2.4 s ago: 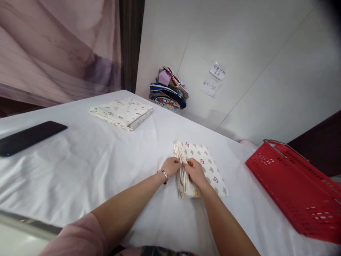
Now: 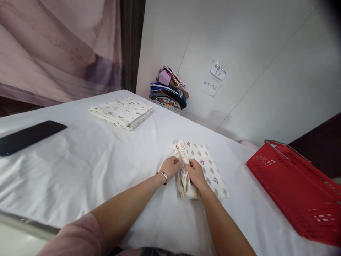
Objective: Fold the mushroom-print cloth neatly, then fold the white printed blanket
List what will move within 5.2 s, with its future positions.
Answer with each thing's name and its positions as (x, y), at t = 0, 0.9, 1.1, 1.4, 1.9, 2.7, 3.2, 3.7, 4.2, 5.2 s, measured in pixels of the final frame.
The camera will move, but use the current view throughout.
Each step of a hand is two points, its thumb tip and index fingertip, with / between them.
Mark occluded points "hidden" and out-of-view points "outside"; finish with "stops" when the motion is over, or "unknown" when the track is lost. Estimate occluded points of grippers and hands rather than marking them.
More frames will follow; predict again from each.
left hand: (178, 164)/(180, 163) (180, 165)/(178, 169) (181, 167)/(178, 172) (182, 166)/(180, 170) (182, 165)/(182, 167) (182, 161)/(180, 168) (179, 164)/(175, 164) (179, 166)/(177, 167) (181, 164)/(179, 163) (182, 162)/(178, 155)
right hand: (186, 165)/(187, 167) (186, 165)/(187, 166) (186, 165)/(186, 166) (186, 165)/(186, 166) (186, 165)/(186, 166) (183, 165)/(186, 165) (187, 166)/(187, 167) (186, 166)/(187, 166) (186, 166)/(187, 166) (181, 174)/(181, 168)

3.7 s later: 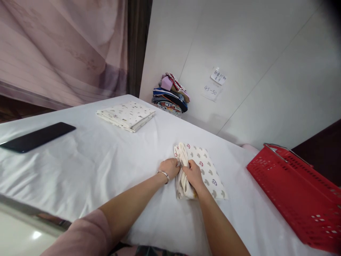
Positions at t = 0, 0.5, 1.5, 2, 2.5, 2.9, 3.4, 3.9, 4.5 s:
left hand: (179, 167)/(177, 168) (180, 165)/(179, 165) (181, 163)/(178, 156) stops
right hand: (186, 167)/(186, 167) (185, 168)/(186, 167) (180, 175)/(180, 169) (179, 176)/(180, 173) (182, 171)/(180, 172) (182, 173)/(182, 173) (182, 173)/(183, 174) (182, 173)/(184, 175) (185, 169)/(185, 171)

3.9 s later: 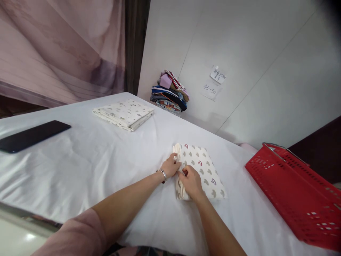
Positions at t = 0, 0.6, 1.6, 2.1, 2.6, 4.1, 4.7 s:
left hand: (179, 163)/(177, 155) (180, 163)/(177, 155) (178, 163)/(176, 155) (178, 164)/(176, 155) (178, 164)/(176, 155) (190, 182)/(189, 174) (184, 166)/(186, 159)
right hand: (182, 173)/(183, 175) (184, 169)/(184, 171) (180, 182)/(179, 166) (178, 142)/(178, 147) (174, 140)/(176, 148) (222, 175)/(222, 170) (199, 201)/(200, 185)

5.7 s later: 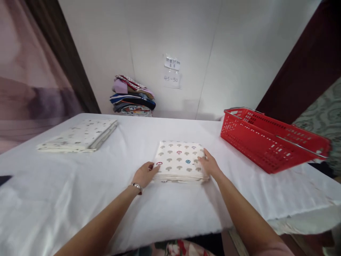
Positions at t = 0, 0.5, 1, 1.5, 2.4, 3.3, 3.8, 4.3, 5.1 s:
folded mushroom-print cloth: (180, 159) (180, 159) (179, 159) (179, 160) (179, 160) (179, 161) (179, 160) (171, 156) (171, 156)
left hand: (159, 166)/(156, 168) (161, 161)/(158, 157) (161, 164)/(157, 156) (161, 163)/(158, 157) (168, 178)/(170, 170) (168, 169)/(168, 165) (166, 182)/(169, 170) (148, 162)/(152, 156) (182, 175)/(181, 172)
right hand: (199, 157)/(203, 149) (190, 173)/(189, 164) (191, 173)/(189, 164) (191, 173)/(191, 166) (193, 177)/(190, 172) (193, 171)/(195, 174) (199, 181)/(197, 168) unknown

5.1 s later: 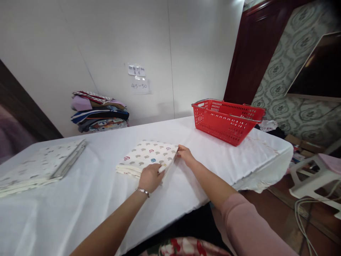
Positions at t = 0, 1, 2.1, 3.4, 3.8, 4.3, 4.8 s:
left hand: (163, 172)/(163, 169) (161, 167)/(159, 171) (139, 145)/(137, 152) (139, 146)/(133, 149) unknown

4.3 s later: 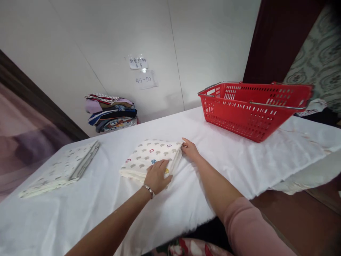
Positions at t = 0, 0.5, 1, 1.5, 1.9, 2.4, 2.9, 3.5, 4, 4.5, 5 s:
folded mushroom-print cloth: (152, 159) (152, 157) (152, 158) (152, 158) (150, 154) (147, 159) (146, 159) (146, 158) (146, 157) (144, 159) (142, 160)
left hand: (170, 175)/(169, 161) (163, 170)/(167, 162) (160, 169)/(164, 159) (170, 184)/(169, 165) (150, 175)/(157, 163) (133, 186)/(141, 172) (152, 180)/(151, 171) (150, 171)/(152, 167) (149, 168)/(150, 165) stops
right hand: (182, 148)/(181, 138) (181, 149)/(180, 140) (183, 148)/(180, 140) (182, 148)/(180, 144) (184, 148)/(181, 141) (177, 162)/(173, 160) (172, 166)/(168, 157) (171, 160)/(169, 161) (171, 161)/(169, 158) (169, 169)/(163, 165) (170, 170)/(164, 166)

